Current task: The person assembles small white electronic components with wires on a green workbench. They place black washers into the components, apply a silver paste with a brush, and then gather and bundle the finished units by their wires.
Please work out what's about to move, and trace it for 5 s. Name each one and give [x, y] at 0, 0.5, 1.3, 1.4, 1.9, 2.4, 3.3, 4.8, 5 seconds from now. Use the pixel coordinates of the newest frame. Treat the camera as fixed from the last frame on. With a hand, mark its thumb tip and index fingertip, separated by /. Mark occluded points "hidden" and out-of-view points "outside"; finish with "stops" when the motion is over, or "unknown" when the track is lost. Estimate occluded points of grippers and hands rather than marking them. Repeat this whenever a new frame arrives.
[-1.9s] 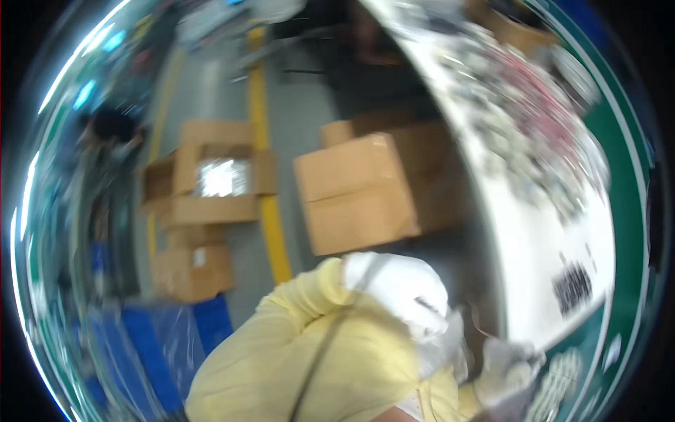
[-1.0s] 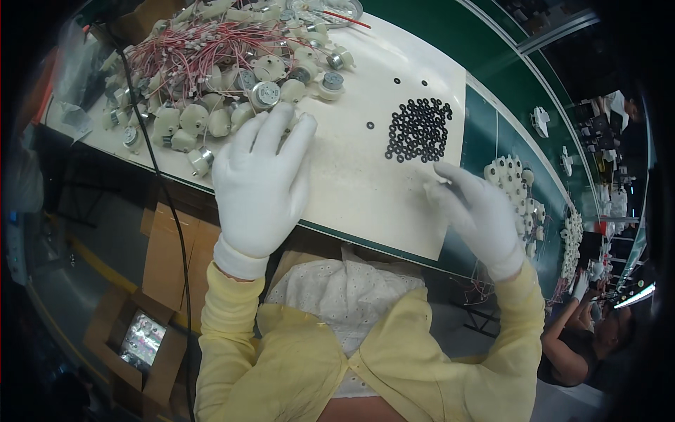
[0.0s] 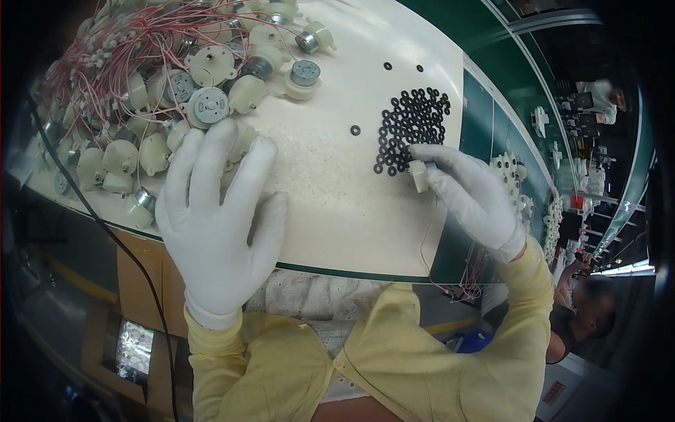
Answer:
small white motor with wires: [420, 176] [402, 180] [417, 208] [417, 211] [419, 210] [423, 208] [493, 309] [484, 209] [486, 206]
left hand: [259, 199]/[262, 144] [260, 204]/[262, 151] [267, 194]/[265, 144] [268, 195]/[262, 146] [263, 199]/[263, 143] [248, 201]/[225, 150] [479, 301]/[484, 286] [452, 236]/[470, 216] [444, 236]/[464, 222]
right hand: [431, 176]/[417, 154] [405, 193]/[409, 166] [424, 217]/[423, 195] [426, 221]/[422, 200] [423, 222]/[419, 197] [427, 211]/[420, 185] [460, 313]/[446, 284] [456, 230]/[467, 213] [462, 245]/[477, 231]

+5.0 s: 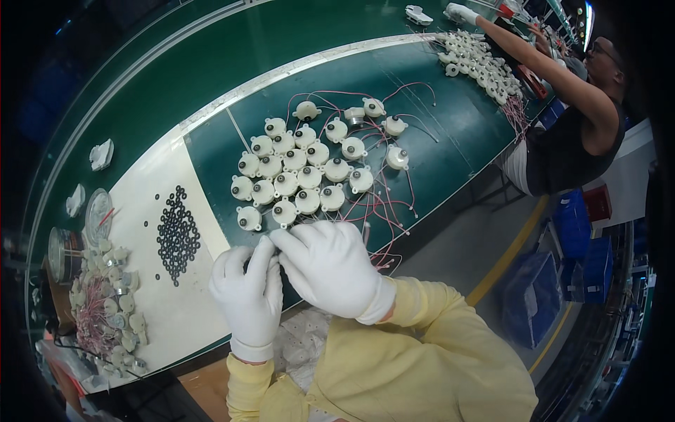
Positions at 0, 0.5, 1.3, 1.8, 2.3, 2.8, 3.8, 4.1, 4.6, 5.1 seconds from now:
small white motor with wires: [394, 126] [394, 126] [396, 126] [352, 135] [352, 135] [352, 135] hidden hidden hidden hidden
small white motor with wires: [354, 115] [354, 115] [354, 115] [338, 115] [325, 115] [313, 116] [298, 118] hidden hidden hidden
small white motor with wires: [373, 108] [373, 108] [373, 108] [373, 108] [352, 116] [348, 115] hidden hidden hidden hidden
left hand: [268, 265]/[264, 242] [280, 270]/[295, 244] [298, 197]/[304, 148] [367, 148]/[372, 129] [306, 117]/[310, 108] [308, 106]/[315, 105] [309, 185]/[296, 142] [348, 170]/[340, 131] [342, 165]/[328, 124] [312, 294]/[286, 227]
right hand: [287, 257]/[279, 236] [417, 167]/[420, 152] [399, 120]/[397, 108] [403, 108]/[393, 96] [370, 118]/[352, 106] [362, 120]/[350, 109] [327, 127]/[311, 103] [365, 89]/[343, 80] [337, 130]/[331, 94] [336, 104]/[324, 78]

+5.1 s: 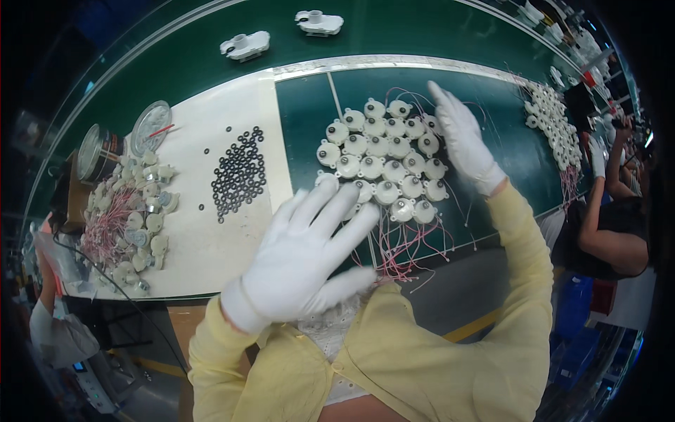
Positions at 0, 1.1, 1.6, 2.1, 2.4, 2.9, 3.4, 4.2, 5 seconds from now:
red-handled brush: hidden [169, 125] [138, 105] [145, 101] [145, 105] [156, 104] [150, 105] [160, 107] [240, 63]
left hand: [367, 275]/[368, 207] [226, 271]/[215, 253] [232, 274]/[223, 259] [231, 273]/[222, 258] [232, 273]/[223, 258] [230, 273]/[221, 258] [233, 272]/[222, 256] [234, 272]/[222, 255] [225, 270]/[216, 251]
right hand: [436, 114]/[431, 85] [176, 127]/[165, 114] [127, 114]/[139, 110] [135, 109]/[148, 103] [135, 113]/[148, 107] [145, 107]/[154, 105] [143, 112]/[149, 108] [156, 113]/[159, 114] [266, 14]/[239, 41]

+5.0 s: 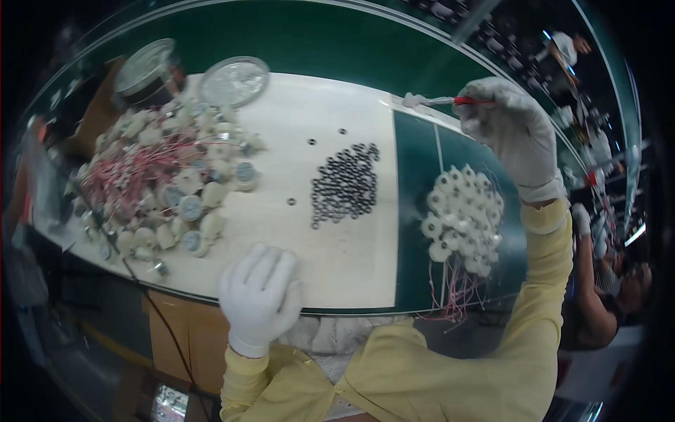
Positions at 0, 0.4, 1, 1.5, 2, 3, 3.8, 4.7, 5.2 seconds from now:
red-handled brush: [456, 100] [496, 190] [480, 184] [479, 186] [481, 186] [479, 187] [478, 190] [470, 202] [471, 204]
left hand: [290, 282]/[288, 257] [278, 283]/[275, 260] [264, 291]/[261, 265] [274, 288]/[266, 263] [264, 291]/[263, 263] stops
right hand: [511, 93]/[468, 84] [518, 196]/[502, 188] [501, 189]/[486, 183] [500, 191]/[484, 185] [501, 192]/[486, 186] [499, 194]/[484, 185] [497, 197]/[482, 186] [479, 196]/[466, 192] [482, 198]/[471, 194]

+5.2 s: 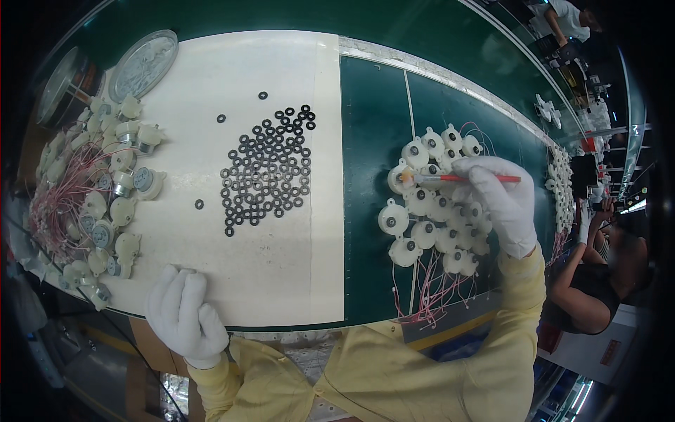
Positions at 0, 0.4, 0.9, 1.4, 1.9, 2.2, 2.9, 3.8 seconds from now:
red-handled brush: [456, 178] [458, 197] [448, 215] [466, 221] [457, 238] [457, 240] [474, 229] [475, 202]
right hand: [472, 172]/[456, 164] [475, 191]/[458, 181] [460, 213]/[444, 205] [484, 221]/[470, 212] [472, 238]/[458, 229] [475, 239]/[461, 231] [489, 229]/[477, 219] [492, 204]/[479, 190]

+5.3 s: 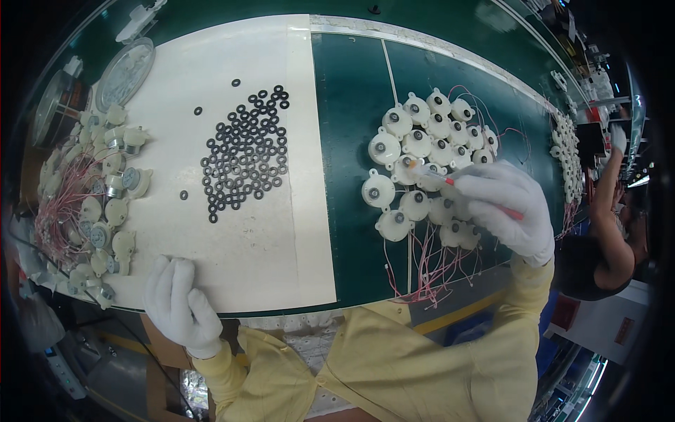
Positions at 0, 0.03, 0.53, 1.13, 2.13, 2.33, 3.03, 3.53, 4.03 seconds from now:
red-handled brush: [460, 186] [461, 185] [472, 182] [466, 161] [475, 190] [473, 191] [502, 191] [488, 158] [488, 159]
right hand: [473, 213]/[461, 186] [475, 213]/[463, 186] [484, 208]/[475, 181] [477, 183]/[468, 160] [483, 214]/[477, 189] [482, 215]/[476, 192] [508, 208]/[503, 183] [502, 151]/[486, 143] [504, 152]/[488, 146]

